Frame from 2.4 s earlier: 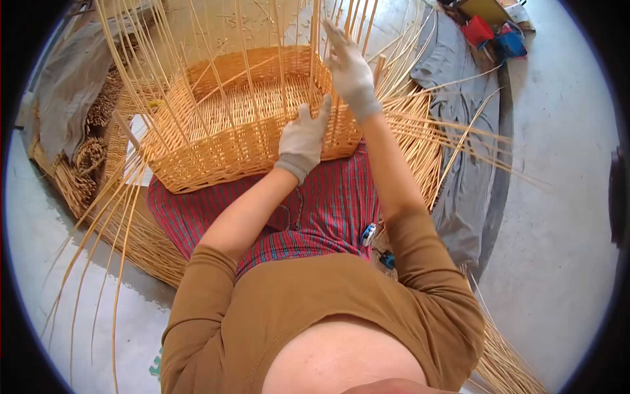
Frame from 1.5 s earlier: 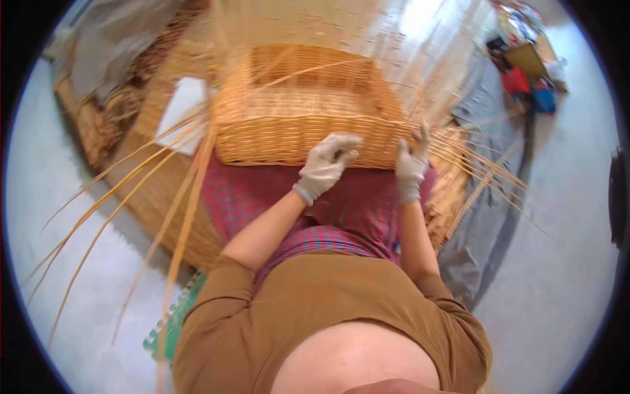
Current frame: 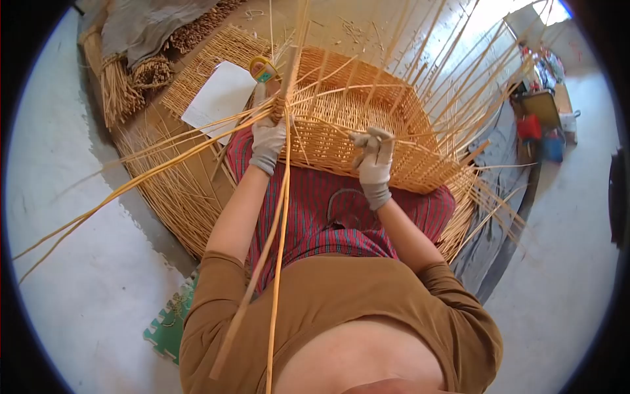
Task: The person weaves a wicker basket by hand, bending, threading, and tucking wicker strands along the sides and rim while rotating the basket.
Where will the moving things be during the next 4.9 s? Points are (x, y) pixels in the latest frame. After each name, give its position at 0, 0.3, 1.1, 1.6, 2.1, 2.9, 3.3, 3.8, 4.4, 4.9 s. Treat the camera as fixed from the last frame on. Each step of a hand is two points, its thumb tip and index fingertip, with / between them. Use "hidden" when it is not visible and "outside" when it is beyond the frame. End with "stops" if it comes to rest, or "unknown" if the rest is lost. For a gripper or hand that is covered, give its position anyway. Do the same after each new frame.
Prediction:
rectangular wicker basket: (356, 120) (370, 123) (377, 126) (389, 132) (376, 123) (374, 123) (374, 126) (380, 121) (380, 125) (383, 125)
left hand: (288, 113)/(273, 98) (342, 114)/(339, 106) (392, 141)/(411, 130) (434, 164)/(454, 153) (337, 158)/(335, 150) (286, 136)/(272, 108) (282, 139)/(270, 118) (324, 108)/(318, 112) (347, 139)/(370, 123) (396, 143)/(417, 133)
right hand: (377, 133)/(377, 121) (372, 133)/(370, 127) (438, 158)/(453, 145) (474, 155)/(487, 144) (352, 136)/(349, 119) (324, 56)/(317, 54) (349, 113)/(333, 130) (349, 67)/(358, 40) (420, 117)/(439, 103) (453, 157)/(462, 149)

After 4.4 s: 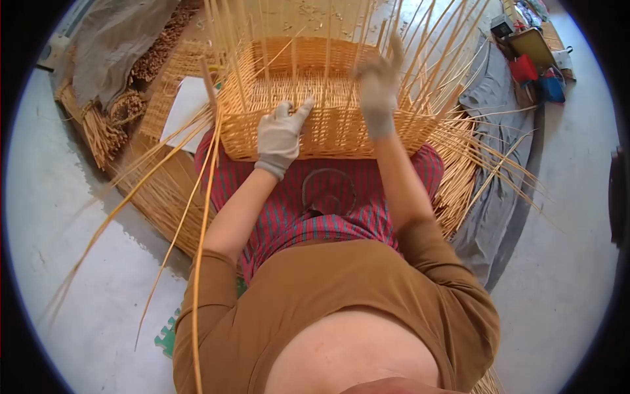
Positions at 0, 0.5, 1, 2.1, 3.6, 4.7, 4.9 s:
rectangular wicker basket: (320, 100) (327, 99) (335, 104) (307, 101) (316, 98) (324, 97) (322, 97)
left hand: (294, 124)/(311, 101) (348, 114)/(369, 98) (381, 126)/(411, 107) (215, 125)/(211, 122) (256, 110)/(250, 99) (279, 98)/(279, 106) (283, 109)/(278, 102)
right hand: (363, 79)/(381, 57) (423, 113)/(431, 103) (442, 105)/(440, 98) (255, 168)/(244, 154) (257, 98)/(251, 88) (293, 80)/(317, 39) (336, 123)/(340, 109)

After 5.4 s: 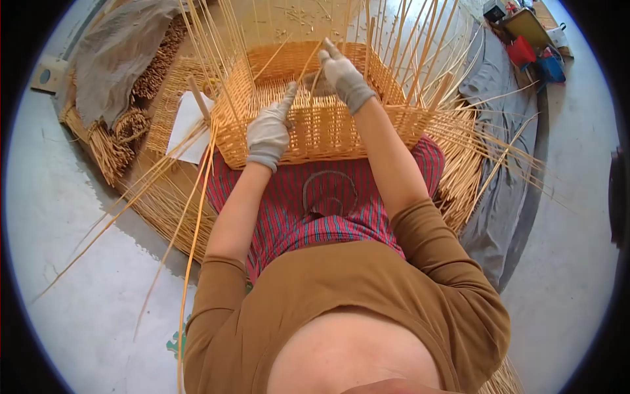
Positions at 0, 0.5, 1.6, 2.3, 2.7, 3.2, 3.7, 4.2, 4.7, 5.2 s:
rectangular wicker basket: (315, 105) (319, 103) (304, 104) (293, 101) (286, 103) (292, 104) (308, 103) (312, 101) (306, 100) (280, 104)
left hand: (275, 125)/(293, 87) (319, 134)/(319, 97) (362, 130)/(367, 108) (216, 157)/(210, 148) (258, 145)/(250, 109) (292, 127)/(297, 96) (334, 120)/(349, 97) (381, 111)/(398, 96) (210, 130)/(196, 128) (227, 130)/(223, 112)
right hand: (317, 54)/(322, 46) (335, 57)/(331, 30) (408, 108)/(416, 92) (271, 160)/(256, 164) (244, 66)/(231, 50) (308, 51)/(304, 20) (398, 79)/(417, 61) (444, 135)/(455, 116) (288, 143)/(284, 123) (263, 144)/(259, 137)

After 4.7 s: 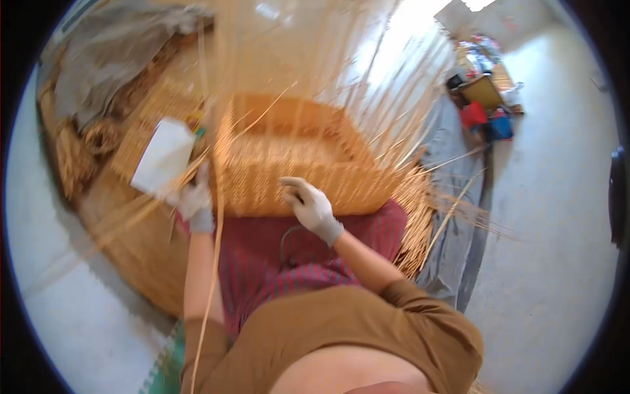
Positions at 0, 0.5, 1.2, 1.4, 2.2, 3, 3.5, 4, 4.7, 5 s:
rectangular wicker basket: (300, 158) (288, 159) (298, 160) (301, 160) (312, 164) (305, 160) (307, 160) (304, 163) stops
left hand: (203, 168)/(186, 163) (226, 173)/(223, 153) (246, 173)/(237, 163) (274, 185)/(278, 155) (346, 192)/(362, 164) (222, 183)/(207, 161) (216, 182)/(208, 164) (238, 166)/(235, 138) (294, 184)/(303, 155) (315, 175)/(330, 151)
right hand: (286, 197)/(286, 178) (265, 194)/(261, 187) (317, 164)/(316, 156) (300, 123)/(305, 95) (379, 147)/(387, 132) (227, 111)/(250, 115) (258, 134)/(252, 120) (332, 142)/(314, 151) (321, 135)/(327, 110) (360, 168)/(363, 162)

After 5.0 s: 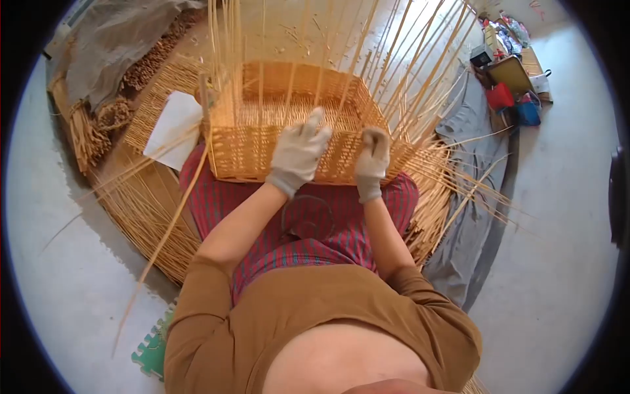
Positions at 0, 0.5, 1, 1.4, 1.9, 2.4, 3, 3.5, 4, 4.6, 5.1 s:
rectangular wicker basket: (300, 125) (296, 123) (288, 122) (292, 122) (295, 121) (292, 123) (290, 124) (283, 126) (283, 127) (271, 135) (277, 131)
left hand: (316, 140)/(329, 114) (212, 138)/(203, 135) (221, 133)/(204, 118) (216, 122)/(210, 120) (280, 145)/(281, 117) (250, 132)/(236, 124) (239, 153)/(235, 130) (264, 139)/(270, 110) (271, 141)/(264, 119) (222, 130)/(203, 121) (220, 129)/(210, 129)
right hand: (366, 135)/(369, 129) (320, 159)/(324, 142) (258, 141)/(249, 139) (249, 76)/(251, 55) (338, 123)/(344, 106) (310, 119)/(306, 107) (276, 123)/(270, 118) (310, 133)/(325, 106) (341, 149)/(338, 130) (208, 206)/(196, 198) (217, 181)/(209, 166)

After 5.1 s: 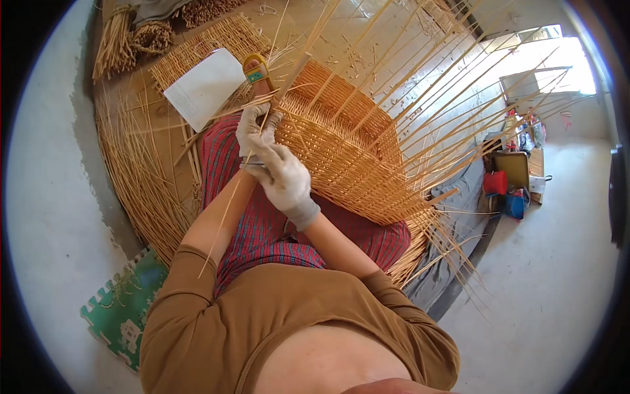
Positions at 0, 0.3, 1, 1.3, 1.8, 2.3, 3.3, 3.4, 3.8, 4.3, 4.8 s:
rectangular wicker basket: (340, 146) (340, 142) (343, 144) (354, 142) (354, 147) (369, 150) (348, 142) (352, 143) (354, 144) (344, 143) (344, 144)
left hand: (279, 113)/(270, 108) (284, 111)/(273, 94) (332, 155)/(333, 126) (298, 140)/(300, 123) (275, 103)/(272, 98) (272, 113)/(271, 105) (305, 146)/(318, 119) (292, 133)/(288, 113) (288, 120)/(280, 98) (285, 110)/(281, 93) (280, 104)/(273, 94)
right hand: (264, 164)/(263, 146) (338, 143)/(329, 136) (371, 125)/(374, 118) (352, 80)/(374, 64) (303, 66)/(317, 76) (340, 87)/(368, 73) (360, 155)/(355, 133) (362, 161)/(361, 140) (235, 151)/(232, 130) (345, 130)/(339, 126) (359, 176)/(359, 157)

